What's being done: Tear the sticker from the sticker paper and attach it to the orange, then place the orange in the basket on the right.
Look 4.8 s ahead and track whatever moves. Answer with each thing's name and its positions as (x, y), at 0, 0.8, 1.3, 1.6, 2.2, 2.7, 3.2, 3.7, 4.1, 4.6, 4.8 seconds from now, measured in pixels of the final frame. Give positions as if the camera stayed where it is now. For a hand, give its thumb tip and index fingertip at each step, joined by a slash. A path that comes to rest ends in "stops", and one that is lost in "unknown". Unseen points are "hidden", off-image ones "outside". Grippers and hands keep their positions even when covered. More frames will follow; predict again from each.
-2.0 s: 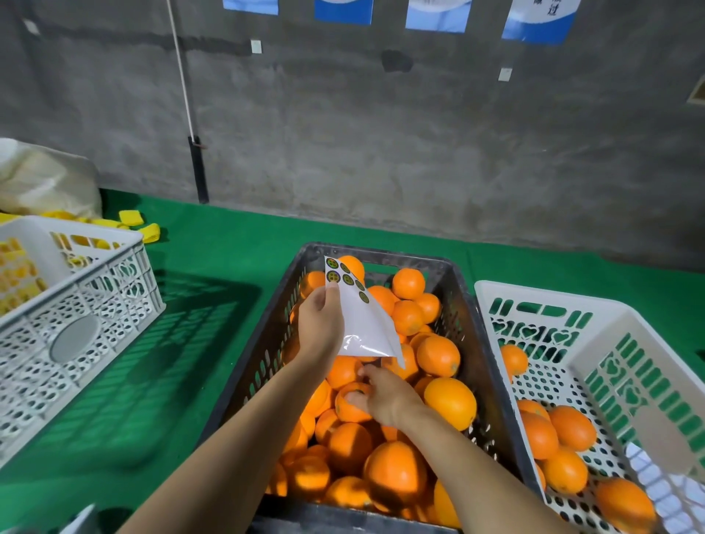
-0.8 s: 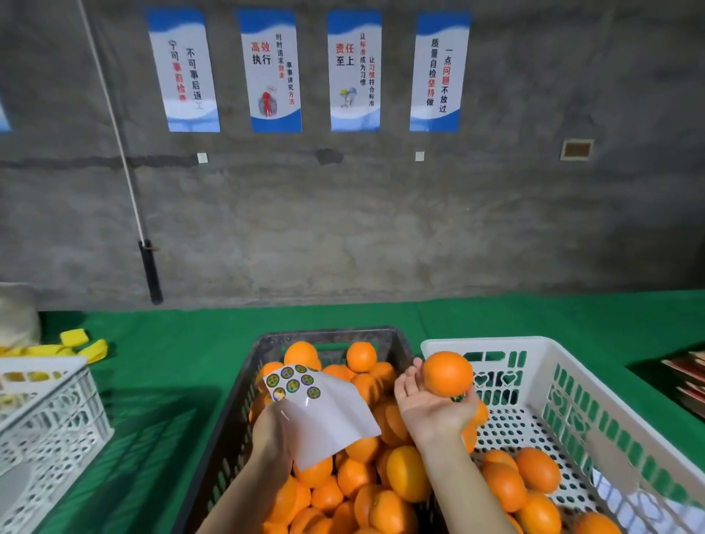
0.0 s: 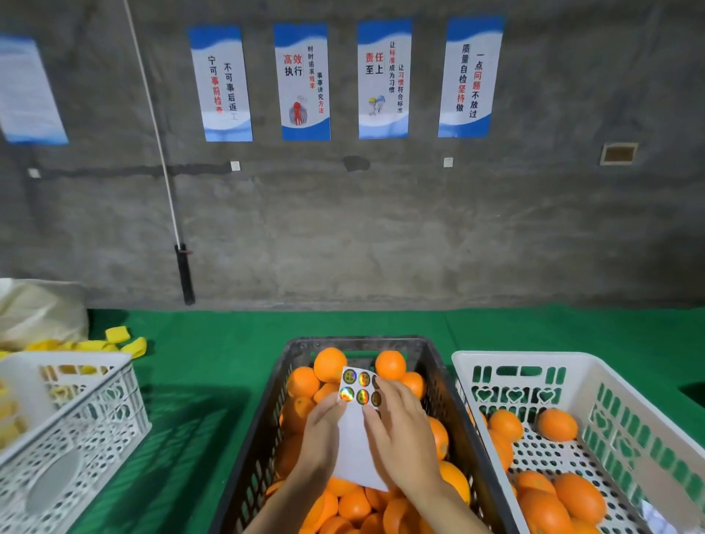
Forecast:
white sticker sheet: (357, 429) (363, 427) (363, 435) (362, 437) (319, 402) (320, 405) (324, 407) (332, 414) (332, 413) (313, 398) (315, 400)
orange: hidden hidden hidden hidden (312, 515) (308, 514) (303, 532) outside outside (315, 488) (359, 422)
round shiny sticker: hidden hidden (356, 392) (354, 391) (301, 499) (290, 526) outside (293, 529) (304, 511) (318, 488) (362, 418)
left hand: (347, 403)/(359, 401) (354, 408)/(371, 399) (361, 410)/(371, 419) (353, 400)/(351, 428) (277, 380)/(291, 393) (271, 380)/(287, 397) (276, 380)/(291, 400) (287, 380)/(299, 401) (285, 379)/(301, 396) (258, 394)/(273, 389) (265, 403)/(277, 395)
right hand: (367, 404)/(376, 375) (359, 408)/(364, 389) (364, 411)/(361, 396) (364, 413)/(359, 407) (306, 492)/(305, 500) (288, 508)/(288, 509) (304, 529)/(304, 514) (281, 531)/(285, 527) outside/(274, 507) (307, 526)/(319, 478) (340, 437)/(357, 417)

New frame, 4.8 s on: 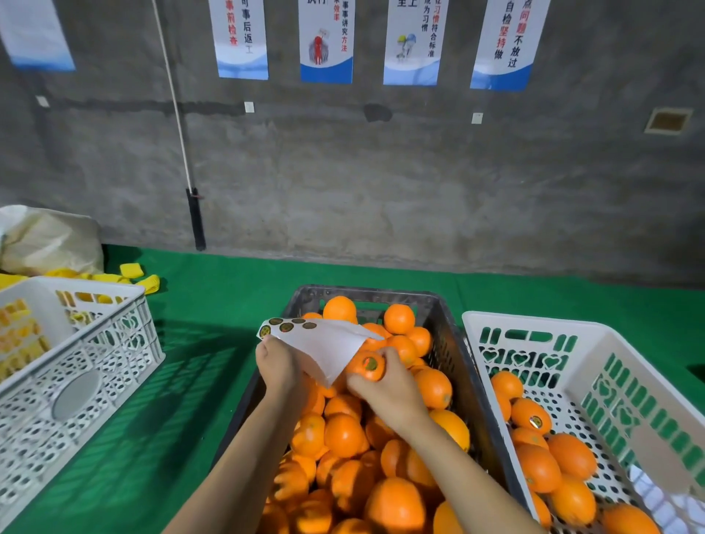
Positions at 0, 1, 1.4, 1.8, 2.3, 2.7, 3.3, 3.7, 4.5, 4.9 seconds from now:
white sticker sheet: (324, 344) (361, 381) (355, 386) (359, 385) (359, 384) (342, 356) (353, 366) (351, 365) (321, 346) (357, 363)
orange: (367, 367) (498, 373) stops
orange: (344, 435) (344, 435) (344, 435) (344, 435) (344, 435) (344, 435) (344, 435) (351, 440) (384, 355) (487, 331)
round shiny sticker: hidden (348, 346) (359, 351) (370, 354) (364, 353) (362, 390) (358, 438) (368, 412) (389, 356) hidden
round shiny sticker: hidden hidden hidden hidden hidden (337, 342) (348, 346) (345, 346) (309, 333) (352, 345)
left hand: (275, 341)/(287, 336) (330, 335)/(342, 342) (342, 337)/(353, 349) (363, 344)/(367, 352) (349, 341)/(353, 358) (303, 329)/(313, 341) (314, 331)/(317, 351) (311, 330)/(320, 343) (274, 350)/(280, 340) (320, 339)/(331, 336)
right hand: (348, 378)/(365, 362) (451, 323)/(455, 320) (357, 357)/(365, 342) (364, 357)/(371, 343) (374, 351)/(370, 355) (362, 407)/(360, 413) (360, 431)/(361, 429) (349, 432)/(357, 426) (370, 359)/(390, 364) (504, 336)/(478, 328)

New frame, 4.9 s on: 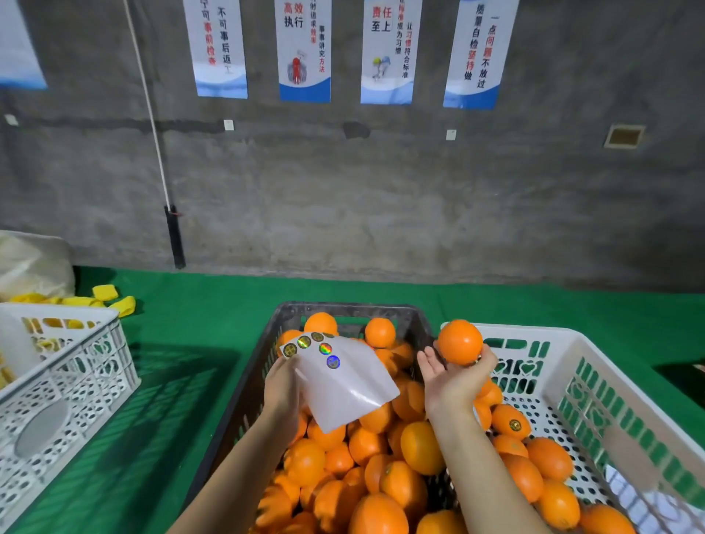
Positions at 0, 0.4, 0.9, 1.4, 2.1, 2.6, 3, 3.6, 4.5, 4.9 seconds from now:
white sticker sheet: (338, 379) (353, 396) (346, 388) (342, 395) (329, 388) (334, 389) (338, 389) (339, 390) stops
orange: (459, 342) (495, 390) (545, 456) stops
orange: (410, 400) (410, 400) (410, 400) (410, 400) (410, 400) (410, 400) (410, 400) (406, 397) (442, 343) (483, 352)
round shiny sticker: (333, 361) (352, 380) (352, 371) (356, 376) hidden hidden hidden hidden hidden hidden
left hand: (300, 357)/(312, 353) (321, 359)/(332, 358) (316, 360)/(320, 360) (348, 373)/(347, 367) (311, 366)/(306, 364) (314, 363)/(319, 370) (315, 362)/(320, 370) (317, 363)/(320, 370) (318, 363)/(323, 375) (322, 365)/(327, 374)

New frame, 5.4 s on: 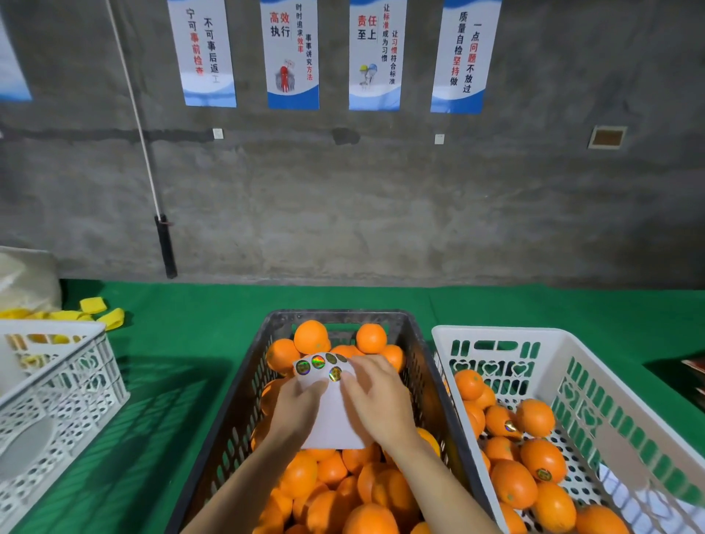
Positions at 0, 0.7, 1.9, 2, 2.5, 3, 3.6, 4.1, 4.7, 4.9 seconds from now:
white sticker sheet: (333, 405) (327, 431) (322, 398) (324, 400) (328, 400) (330, 399) (298, 378) (312, 415) (319, 437) (323, 434)
orange: (328, 513) (328, 513) (328, 513) (328, 513) (327, 520) (323, 513) (346, 388) (482, 378) (486, 422) (486, 422)
round shiny sticker: (335, 373) hidden (324, 504) (323, 505) (325, 504) (325, 502) hidden hidden hidden hidden
left hand: (324, 379)/(332, 376) (327, 372)/(328, 392) (306, 371)/(308, 369) (309, 373)/(309, 374) (307, 375)/(307, 378) (310, 379)/(311, 381) (241, 377)/(253, 371) (275, 376)/(284, 376) (310, 387)/(317, 393) (295, 378)/(303, 393)
right hand: (346, 371)/(350, 357) (336, 385)/(334, 385) (319, 493)/(321, 492) (319, 496)/(320, 493) (319, 496)/(323, 480) outside/(343, 496) (335, 373)/(343, 399) (472, 357)/(441, 356) (329, 392)/(332, 374) (335, 389)/(340, 401)

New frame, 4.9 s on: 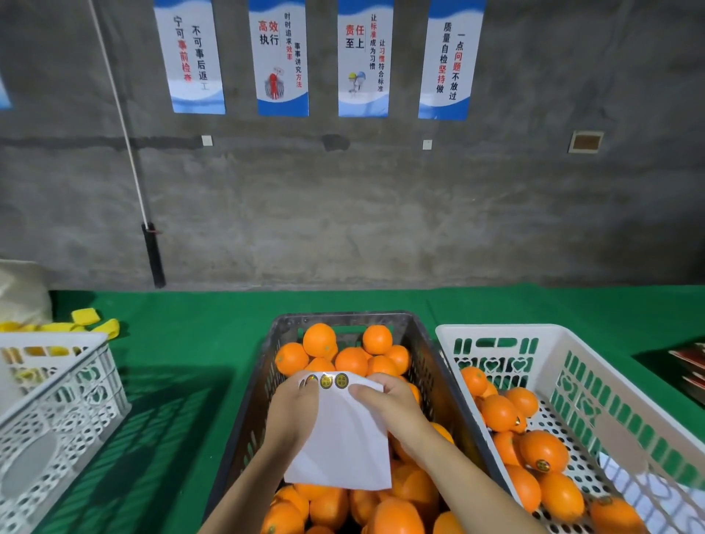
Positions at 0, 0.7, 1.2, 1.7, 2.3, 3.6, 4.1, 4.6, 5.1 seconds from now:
white sticker sheet: (343, 433) (369, 430) (373, 398) (383, 409) (380, 413) (374, 456) (354, 479) (357, 450) (349, 388)
large orange: (394, 519) (394, 519) (394, 519) (394, 519) (394, 519) (359, 385) (340, 385) (428, 352) (511, 448)
round shiny sticker: hidden hidden (343, 398) (389, 491) hidden (354, 377) (331, 369) (388, 393) (450, 419)
left hand: (311, 380)/(320, 394) (355, 387)/(356, 376) (354, 391)/(359, 391) (387, 490)/(391, 492) (401, 502)/(401, 502) (362, 378)/(356, 358) (340, 366)/(338, 360) (338, 369)/(306, 409) (312, 365)/(329, 384)
right hand: (352, 388)/(357, 400) (359, 386)/(354, 397) (393, 372)/(388, 381) (400, 372)/(396, 386) (392, 376)/(391, 390) (371, 395)/(378, 408) (348, 409)/(341, 383) (424, 343)/(413, 346) (373, 369)/(383, 355)

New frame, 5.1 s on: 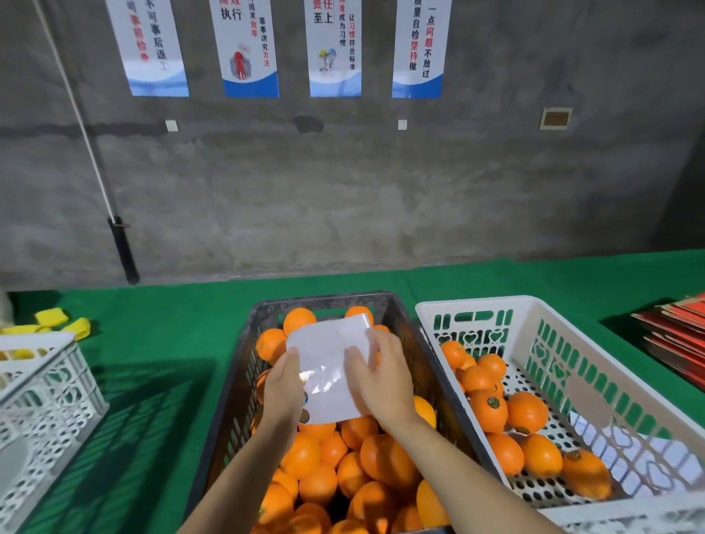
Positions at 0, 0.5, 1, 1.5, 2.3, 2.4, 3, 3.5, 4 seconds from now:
white sticker sheet: (331, 369) (317, 375) (330, 377) (323, 368) (322, 372) (322, 372) (326, 378) (314, 371) (267, 362)
round shiny sticker: (430, 390) (494, 412) stops
round shiny sticker: hidden (314, 378) (330, 367) (332, 370) (327, 367) (328, 367) (332, 371) (329, 372) hidden
left hand: (292, 349)/(310, 366) (303, 347)/(315, 356) (325, 358)/(327, 362) (325, 358)/(326, 362) (321, 356)/(331, 372) (320, 355)/(325, 377) (321, 360)/(311, 391) (301, 352)/(298, 381) (247, 354)/(258, 364)
right hand: (353, 348)/(363, 335) (309, 387)/(317, 362) (333, 375)/(329, 361) (335, 373)/(330, 363) (323, 374)/(326, 356) (323, 373)/(326, 357) (327, 375)/(330, 364) (332, 369)/(330, 375) (363, 390)/(367, 400)

